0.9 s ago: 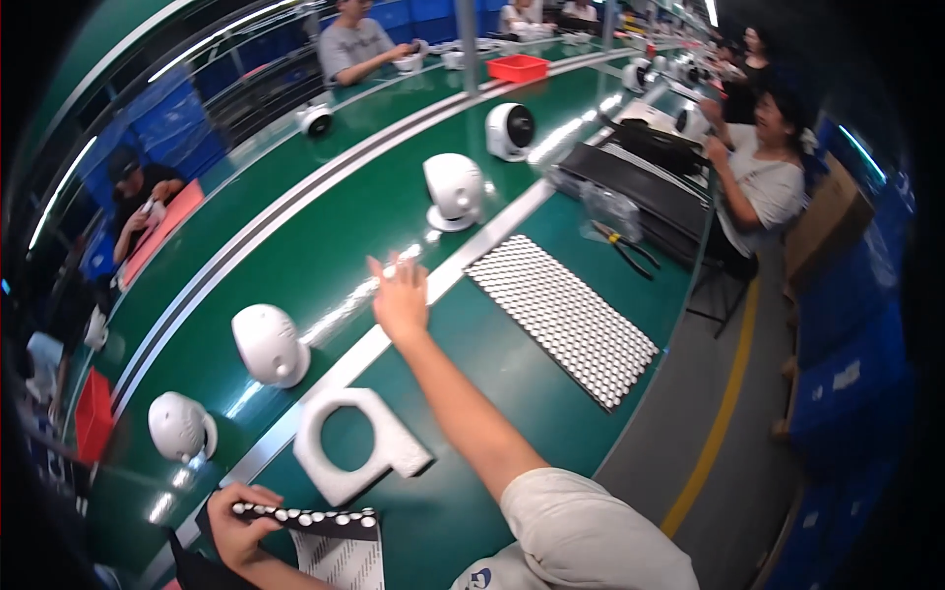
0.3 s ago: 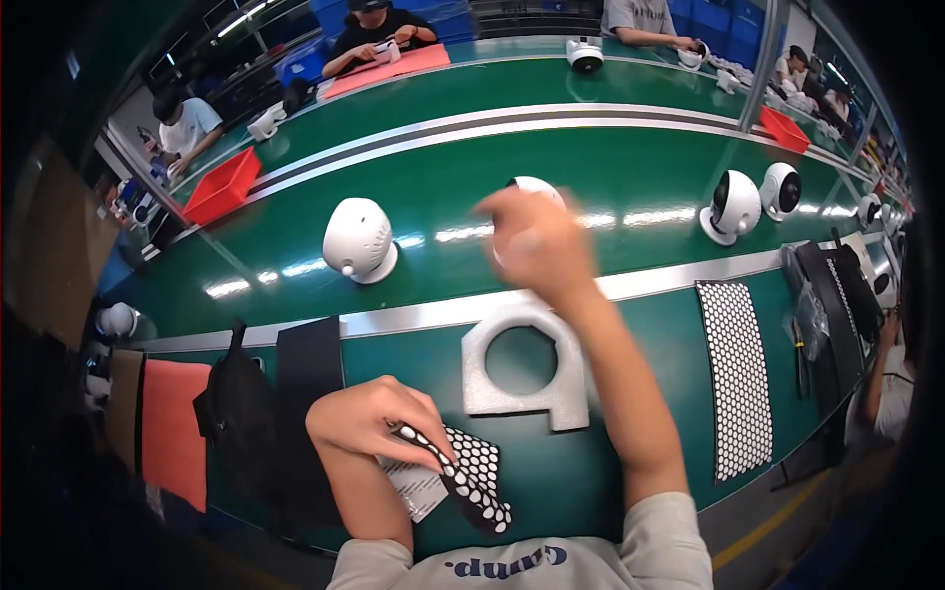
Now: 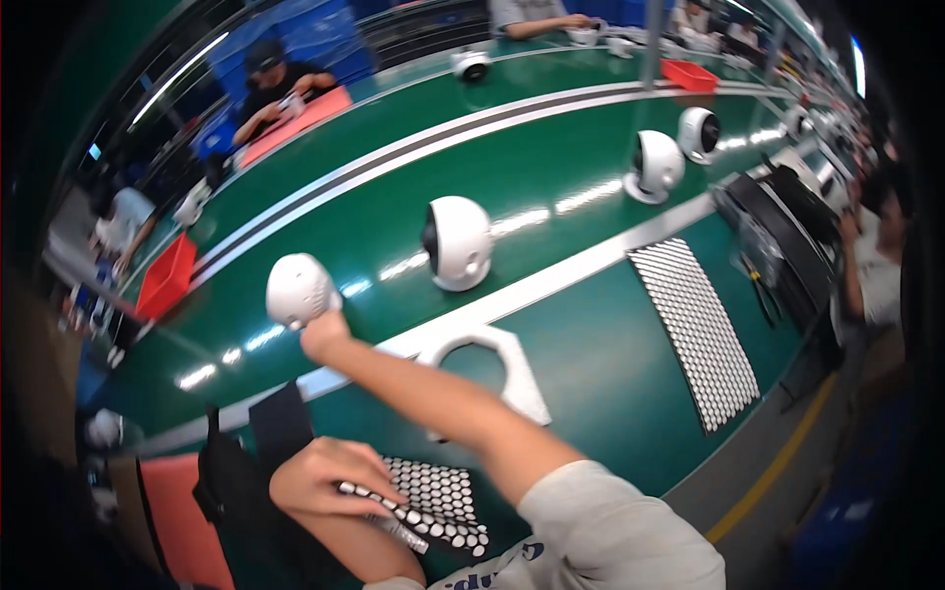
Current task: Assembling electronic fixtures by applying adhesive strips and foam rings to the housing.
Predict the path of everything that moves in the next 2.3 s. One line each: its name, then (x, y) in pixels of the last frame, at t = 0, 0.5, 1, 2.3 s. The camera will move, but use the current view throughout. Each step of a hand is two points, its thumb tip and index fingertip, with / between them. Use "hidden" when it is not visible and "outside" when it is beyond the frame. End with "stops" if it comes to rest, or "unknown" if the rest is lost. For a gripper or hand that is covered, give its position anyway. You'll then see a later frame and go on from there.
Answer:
white dome camera housing: (301, 291) (308, 279) (338, 306) (442, 389)
black sheet of white adhesive dots: (425, 509) (416, 493) (395, 496) (396, 465)
left hand: (386, 513)/(400, 498) (367, 495)/(377, 481) (342, 487)/(345, 465) (371, 465)/(358, 448)
right hand: (310, 344)/(315, 334) (314, 334)/(318, 302) (302, 256)/(301, 279) (460, 471)/(452, 420)

